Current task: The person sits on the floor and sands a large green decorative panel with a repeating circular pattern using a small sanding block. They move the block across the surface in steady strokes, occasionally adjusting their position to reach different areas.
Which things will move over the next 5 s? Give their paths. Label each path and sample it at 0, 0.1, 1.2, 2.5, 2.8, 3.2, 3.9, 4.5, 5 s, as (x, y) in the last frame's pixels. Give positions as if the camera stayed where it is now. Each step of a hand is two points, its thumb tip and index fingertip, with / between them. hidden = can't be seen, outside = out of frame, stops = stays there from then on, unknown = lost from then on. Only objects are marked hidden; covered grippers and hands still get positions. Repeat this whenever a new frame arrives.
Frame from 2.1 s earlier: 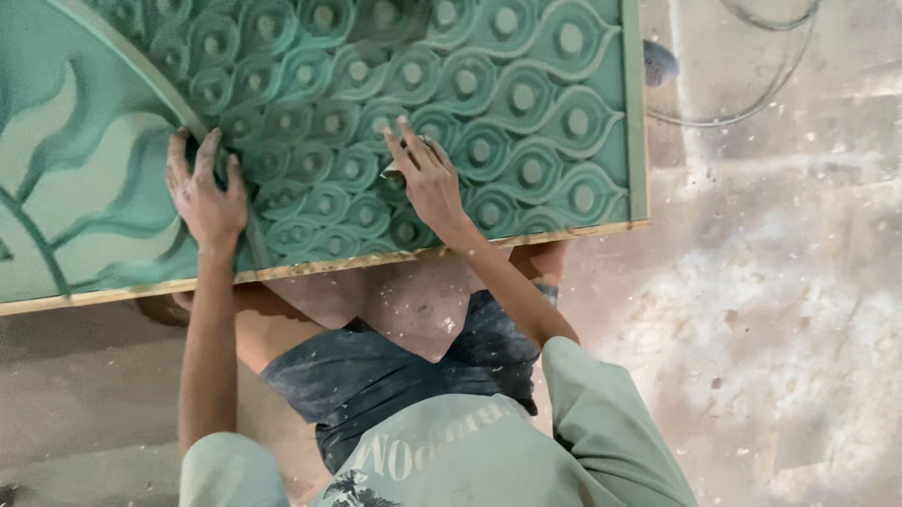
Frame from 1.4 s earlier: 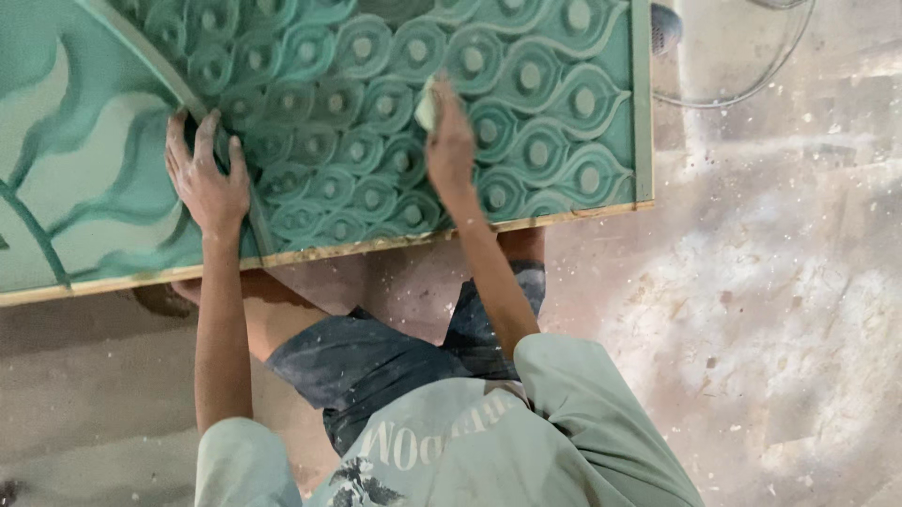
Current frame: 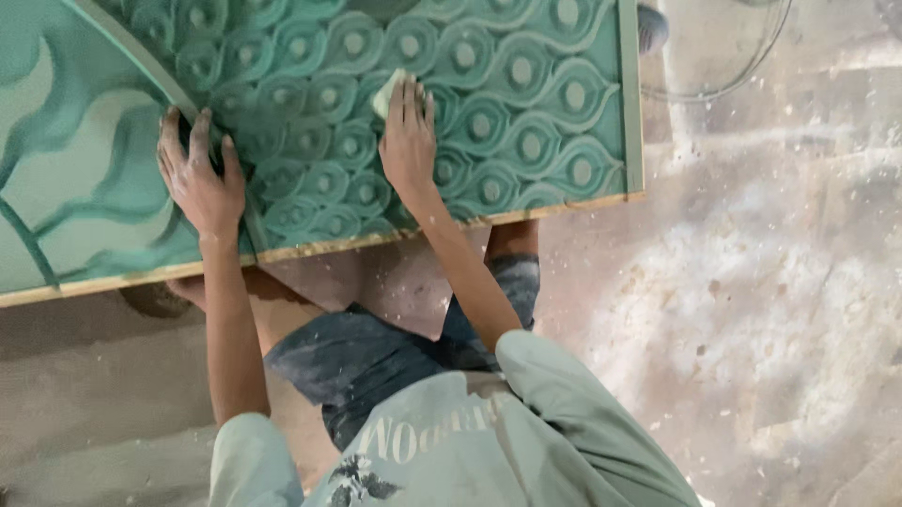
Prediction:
small pale sanding block: (395, 94) (384, 126) (409, 144) (427, 151) (439, 145) (427, 140) (414, 136) (415, 133) (422, 135)
right hand: (389, 146)/(397, 101) (389, 148)/(395, 102) (429, 151)/(416, 130) (434, 146)/(414, 130) (441, 150)/(423, 132) (438, 141)/(426, 125) (432, 151)/(426, 111) (431, 146)/(433, 114) (432, 148)/(438, 110)

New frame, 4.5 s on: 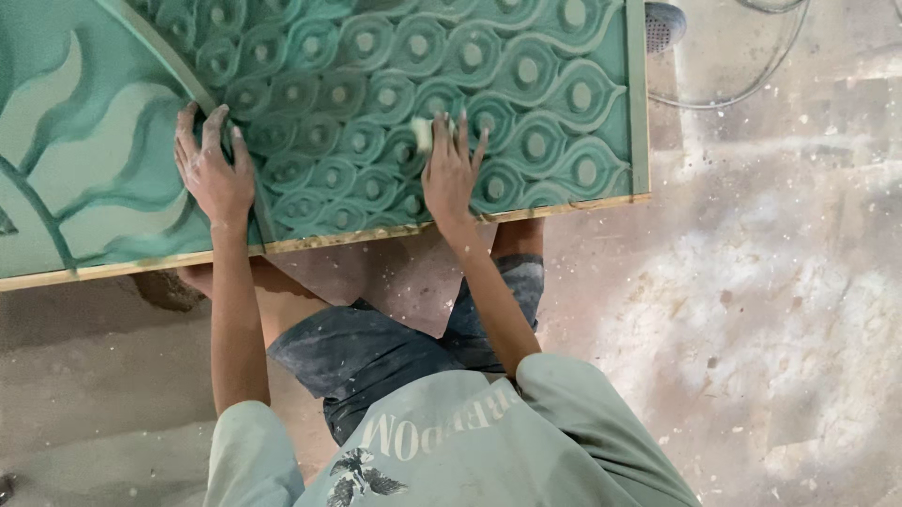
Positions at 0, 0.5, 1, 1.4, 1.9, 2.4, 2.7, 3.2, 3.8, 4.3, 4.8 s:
small pale sanding block: (424, 135) (431, 137) (428, 109) (420, 101) (423, 125) (423, 121) (430, 111) (428, 118) (404, 128) (395, 133) (393, 116)
right hand: (439, 148)/(441, 116) (440, 150)/(447, 112) (436, 132)/(449, 105) (434, 132)/(441, 87) (430, 147)/(438, 94) (433, 150)/(433, 111) (436, 142)/(443, 105) (441, 138)/(434, 98) (420, 147)/(414, 121) (405, 154)/(416, 108) (370, 128)/(414, 101)

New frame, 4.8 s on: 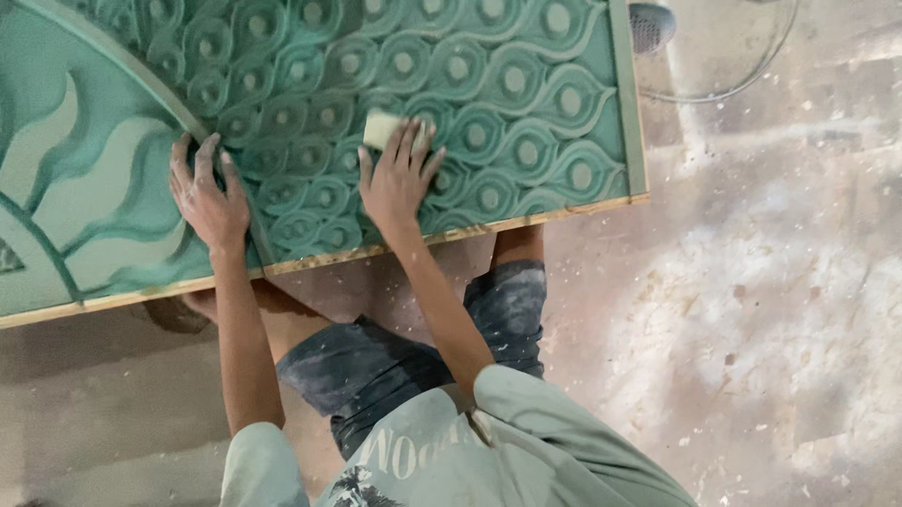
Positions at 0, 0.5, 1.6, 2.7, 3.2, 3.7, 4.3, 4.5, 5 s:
small pale sanding block: (386, 131) (437, 122) (523, 106) (528, 91) (521, 111) (529, 99) (507, 122) (493, 110) (490, 107)
right hand: (363, 144)/(405, 115) (448, 139)/(453, 118) (533, 123)/(527, 102) (542, 100)/(538, 66) (526, 115)/(537, 80) (524, 118)/(533, 84) (502, 140)/(503, 105) (482, 148)/(467, 121) (491, 124)/(485, 96)

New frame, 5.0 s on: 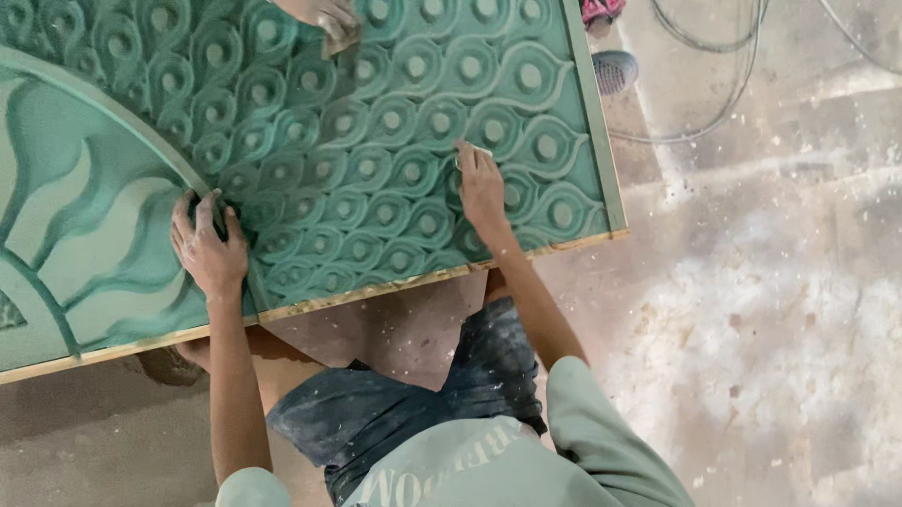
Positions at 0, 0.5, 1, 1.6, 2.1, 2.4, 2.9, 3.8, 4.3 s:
small pale sanding block: (475, 155) (491, 157) (486, 154) (459, 131) (469, 124) (459, 122) (453, 134) (475, 111) (452, 142)
right hand: (477, 170)/(470, 146) (485, 173)/(475, 145) (493, 167)/(482, 142) (464, 140)/(463, 101) (468, 148)/(478, 111) (452, 141)/(471, 112) (459, 140)/(471, 109) (468, 142)/(476, 112) (461, 147)/(469, 113)

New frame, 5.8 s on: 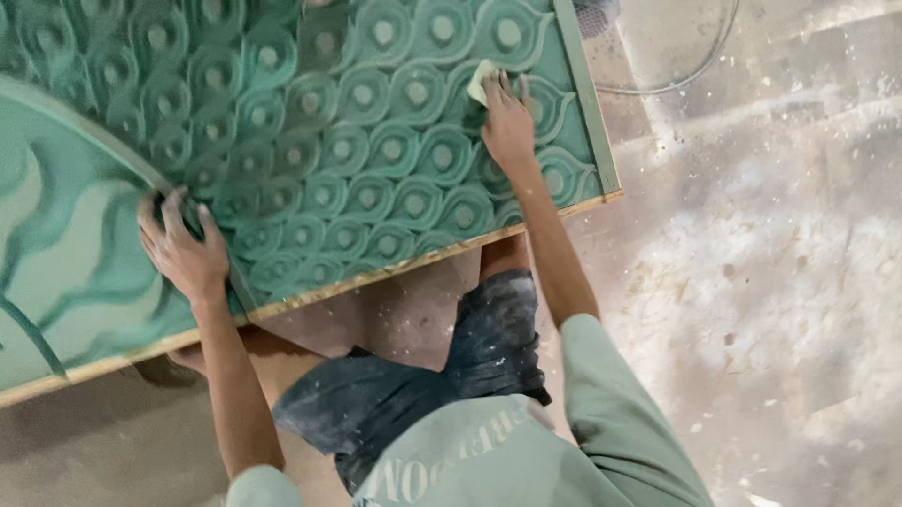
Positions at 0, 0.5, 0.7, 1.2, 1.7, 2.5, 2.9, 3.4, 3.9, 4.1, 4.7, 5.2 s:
small pale sanding block: (485, 83) (477, 92) (475, 84) (499, 72) (475, 74) (443, 89) (488, 81) (491, 92) (466, 83) (498, 94) (497, 88) (498, 98)
right hand: (483, 106)/(475, 65) (482, 103)/(477, 75) (479, 88)/(465, 70) (495, 86)/(478, 64) (483, 83)/(472, 59) (441, 109)/(425, 73) (499, 108)/(480, 62) (494, 104)/(481, 75) (478, 93)/(454, 71) (503, 107)/(489, 83) (504, 105)/(491, 83) (499, 116)/(493, 79)

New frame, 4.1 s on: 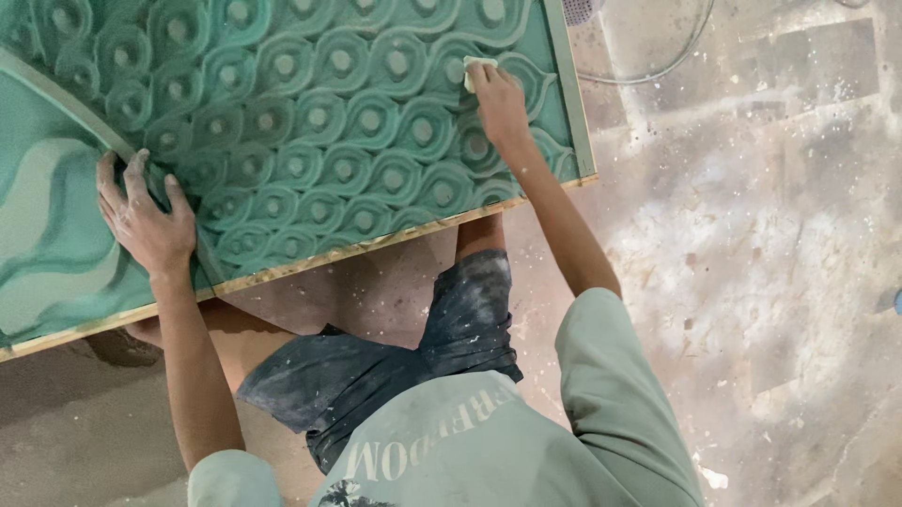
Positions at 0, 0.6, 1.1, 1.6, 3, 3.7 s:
left hand: (169, 190)/(145, 160) (172, 189)/(151, 162) (169, 186)/(150, 159) (179, 173)/(156, 150) stops
right hand: (484, 86)/(471, 60) (485, 84)/(473, 60) (480, 95)/(475, 56) (471, 89)/(473, 55) (467, 96)/(471, 50) (453, 110)/(426, 78)

